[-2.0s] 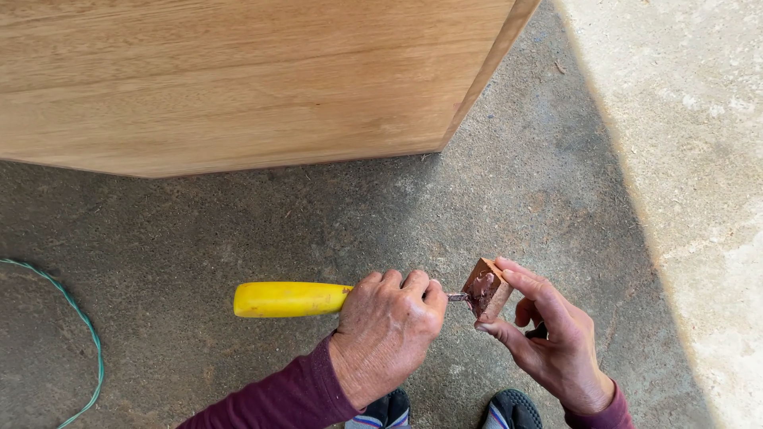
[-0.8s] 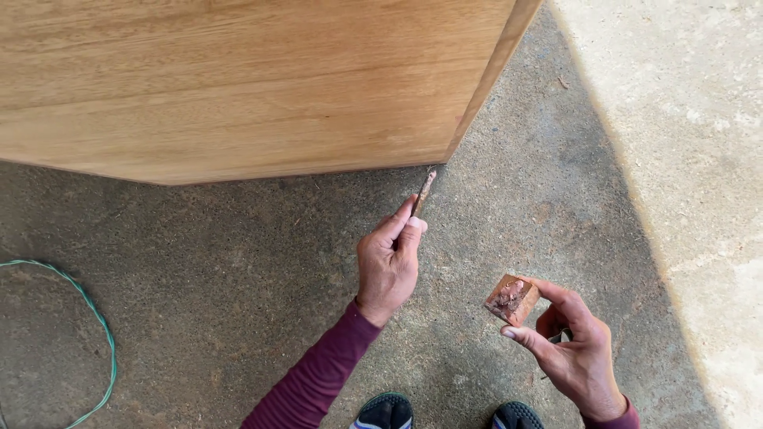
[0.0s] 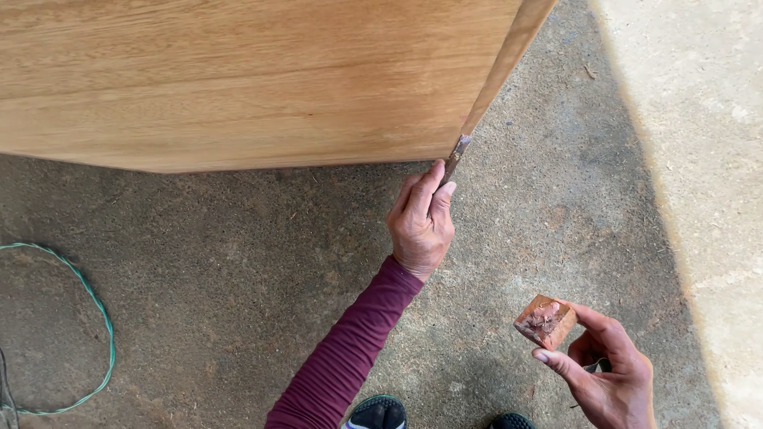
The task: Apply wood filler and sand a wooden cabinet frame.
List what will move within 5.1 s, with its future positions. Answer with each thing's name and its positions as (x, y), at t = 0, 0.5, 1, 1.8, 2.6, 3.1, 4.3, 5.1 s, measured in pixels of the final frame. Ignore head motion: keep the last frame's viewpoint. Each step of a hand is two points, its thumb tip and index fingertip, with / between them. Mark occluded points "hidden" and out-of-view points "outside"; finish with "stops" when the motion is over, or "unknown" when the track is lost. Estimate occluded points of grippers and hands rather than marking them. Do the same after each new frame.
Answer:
left hand: (448, 182)/(440, 162) (445, 177)/(435, 156) (440, 177)/(433, 160) (442, 177)/(433, 160) (443, 180)/(436, 163) (470, 175)/(456, 154) (460, 172)/(453, 153) (456, 184)/(454, 179)

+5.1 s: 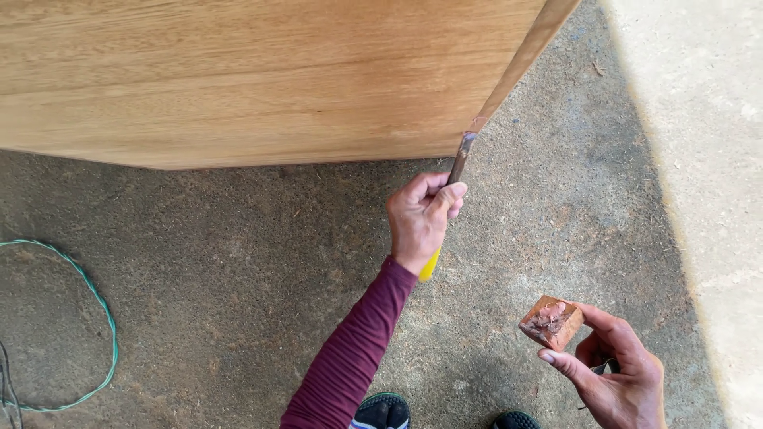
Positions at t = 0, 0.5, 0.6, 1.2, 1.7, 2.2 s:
chisel with yellow handle: (451, 186) (471, 169) (469, 173) (470, 191) (474, 190) (465, 192)
small wooden block with filler: (551, 323) (555, 324) (556, 324) (557, 326) (566, 327) (569, 323)
folded gray sandpaper: (607, 367) (611, 369) (612, 369) (613, 370) (624, 373) (625, 371)
left hand: (462, 186)/(460, 180) (482, 171)/(478, 165) (477, 171)/(474, 170) (482, 176)/(478, 177) (484, 171)/(481, 174) (478, 164)/(475, 172)
right hand: (546, 354)/(575, 308) (549, 357)/(578, 311) (549, 355)/(579, 310) (552, 357)/(581, 312) (560, 358)/(591, 312) (567, 348)/(600, 310)

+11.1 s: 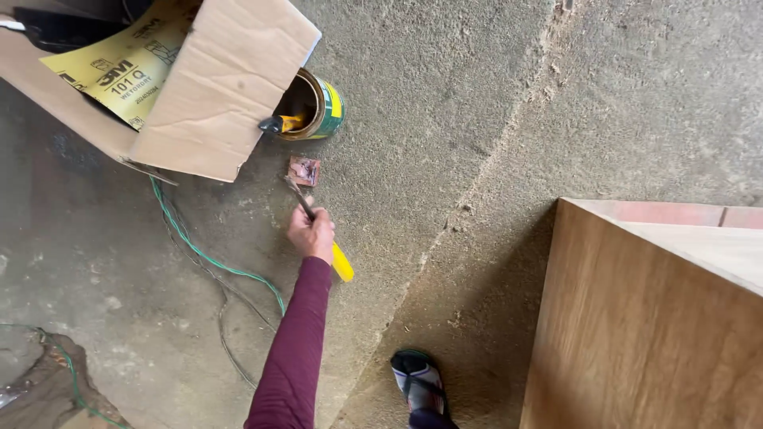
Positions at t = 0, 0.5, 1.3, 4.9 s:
chisel with yellow handle: (320, 231) (303, 228) (532, 291) (532, 291)
left hand: (321, 208)/(309, 196) (307, 201)/(302, 198) (310, 312)/(305, 308) unknown

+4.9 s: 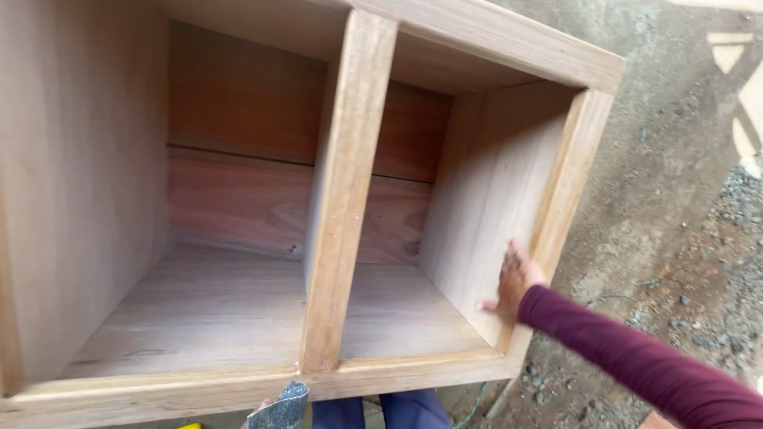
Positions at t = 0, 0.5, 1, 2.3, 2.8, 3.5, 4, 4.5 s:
folded gray sandpaper: hidden hidden hidden (572, 124) (582, 103) (541, 217) (545, 180) (552, 141)
right hand: (478, 310)/(495, 269) (521, 262)/(537, 213) (532, 233)/(546, 185) (623, 86)/(617, 48) (619, 89)/(609, 48) (599, 91)/(597, 40) (601, 98)/(586, 37) (611, 96)/(581, 40)

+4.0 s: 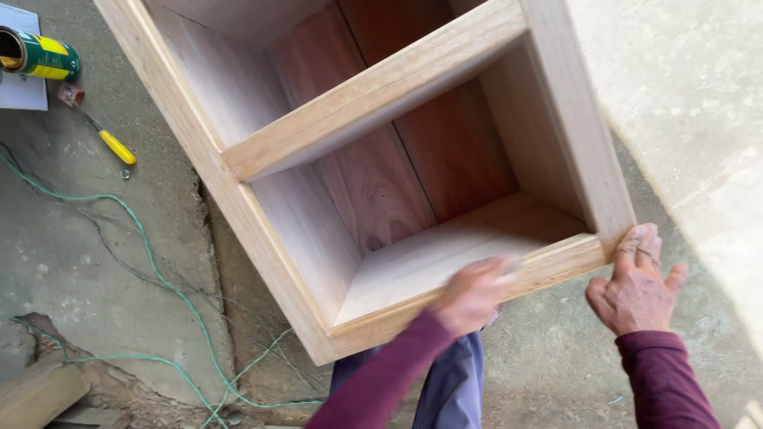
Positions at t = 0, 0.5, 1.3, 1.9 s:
folded gray sandpaper: (510, 267) (544, 253) (367, 309) (362, 315)
left hand: (497, 288)/(508, 277) (531, 271)/(536, 264) (405, 318)/(402, 304) (405, 329)/(400, 306)

